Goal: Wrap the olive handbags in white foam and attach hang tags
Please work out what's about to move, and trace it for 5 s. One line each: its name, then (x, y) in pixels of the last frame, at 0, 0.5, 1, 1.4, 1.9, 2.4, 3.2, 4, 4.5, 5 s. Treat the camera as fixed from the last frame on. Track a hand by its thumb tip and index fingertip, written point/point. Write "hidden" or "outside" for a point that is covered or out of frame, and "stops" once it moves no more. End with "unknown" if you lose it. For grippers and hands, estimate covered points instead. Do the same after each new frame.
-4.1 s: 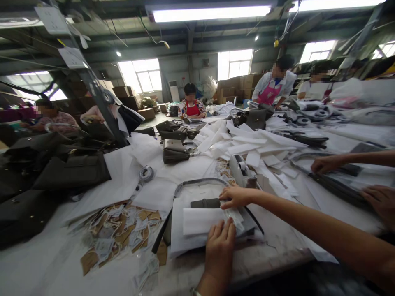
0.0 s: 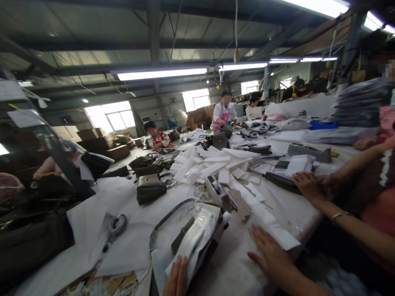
olive handbag wrapped in white foam: hidden (181, 238) (187, 230) (204, 259) (206, 249) (207, 256) (205, 258) (209, 255) (211, 253) (212, 253)
right hand: (249, 254)/(247, 233) (213, 287)/(197, 271) outside (202, 248)/(197, 249) (179, 227)/(182, 225) (170, 231)/(176, 226) (159, 220)/(163, 220) unknown

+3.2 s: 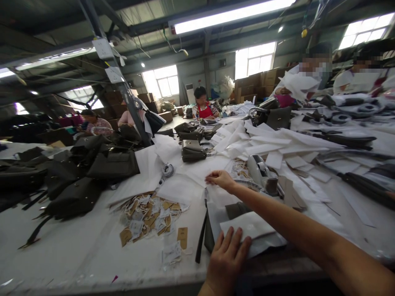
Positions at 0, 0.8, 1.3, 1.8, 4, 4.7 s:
olive handbag wrapped in white foam: (242, 222) (248, 222) (251, 222) stops

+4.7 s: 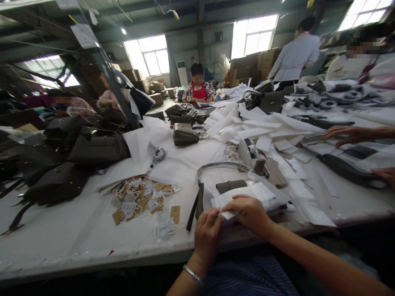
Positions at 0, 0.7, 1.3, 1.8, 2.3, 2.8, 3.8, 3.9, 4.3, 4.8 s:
left hand: (220, 219)/(224, 214) (218, 218)/(223, 211) (213, 219)/(223, 209) (212, 221)/(223, 209) (212, 222)/(222, 210) (211, 221)/(223, 209) (220, 220)/(223, 213) stops
right hand: (228, 208)/(222, 211) (216, 201)/(216, 195) (251, 145)/(252, 151) (262, 146)/(261, 149) (265, 168)/(268, 171) (278, 171)/(276, 173) (222, 204)/(219, 204) (222, 206)/(219, 203) (216, 197)/(215, 194) (211, 190)/(209, 184)

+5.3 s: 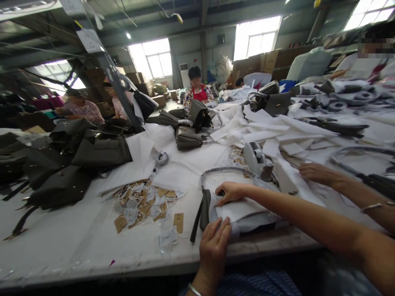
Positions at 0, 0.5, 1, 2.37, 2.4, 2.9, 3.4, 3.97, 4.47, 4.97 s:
olive handbag wrapped in white foam: (241, 209) (243, 210) (245, 207) (241, 206) (241, 206) (241, 207) (239, 212) (228, 209) (227, 194) (228, 194)
left hand: (225, 233)/(231, 227) (225, 245)/(234, 228) (221, 216)/(222, 204) (218, 195)/(216, 192) (218, 194)/(215, 191) (216, 190)/(213, 188) (187, 185)/(193, 183) (186, 206)/(197, 200) (173, 157)/(172, 156) (171, 151)/(169, 152)
right hand: (217, 207)/(219, 200) (236, 187)/(231, 185) (275, 195)/(276, 188) (275, 197)/(271, 186) (275, 197)/(271, 187) (275, 198)/(274, 187) (272, 190)/(272, 176) (253, 200)/(252, 183) (231, 209)/(216, 195) unknown

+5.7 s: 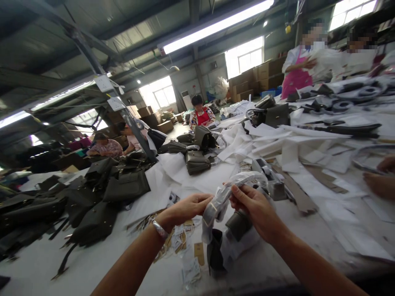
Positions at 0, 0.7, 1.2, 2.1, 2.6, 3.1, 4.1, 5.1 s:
olive handbag wrapped in white foam: (236, 226) (242, 230) (248, 223) (239, 219) (239, 226) (237, 231) stops
coiled wrapped shoulder strap: (217, 209) (224, 210) (220, 193) (222, 200) (227, 204) (226, 208) (225, 211) (222, 218)
small grey-brown paper strip: hidden hidden hidden hidden (243, 205) (236, 209) (215, 195) (226, 207)
left hand: (218, 199)/(220, 212) (222, 197)/(223, 210) (218, 187)/(219, 191) (221, 198)/(220, 199) (226, 198)/(224, 213) (229, 201)/(233, 203) (225, 203)/(205, 183) (222, 212)/(225, 202)
right hand: (231, 185)/(224, 191) (229, 186)/(231, 197) (297, 195)/(297, 196) unknown

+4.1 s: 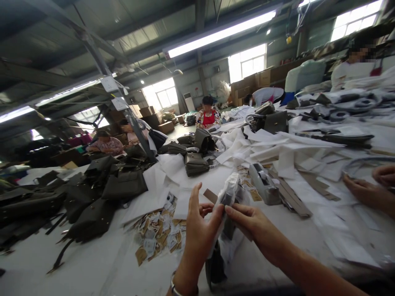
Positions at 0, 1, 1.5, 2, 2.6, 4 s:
olive handbag wrapped in white foam: (226, 232) (227, 230) (231, 215) (228, 227) (228, 219) (227, 226)
coiled wrapped shoulder strap: (220, 212) (216, 219) (217, 218) (219, 217) (213, 213) (218, 217)
small grey-brown paper strip: (211, 197) (220, 208) (221, 205) (220, 208) (217, 207) (222, 207)
left hand: (220, 204)/(202, 185) (216, 212)/(220, 203) (221, 220)/(218, 200) (220, 213)/(216, 198) (220, 206)/(212, 198) (224, 212)/(217, 200)
right hand: (226, 208)/(218, 212) (226, 209)/(221, 206) (222, 210)/(225, 212) (225, 207)/(218, 203) (266, 176)/(271, 183) (227, 211)/(230, 220)

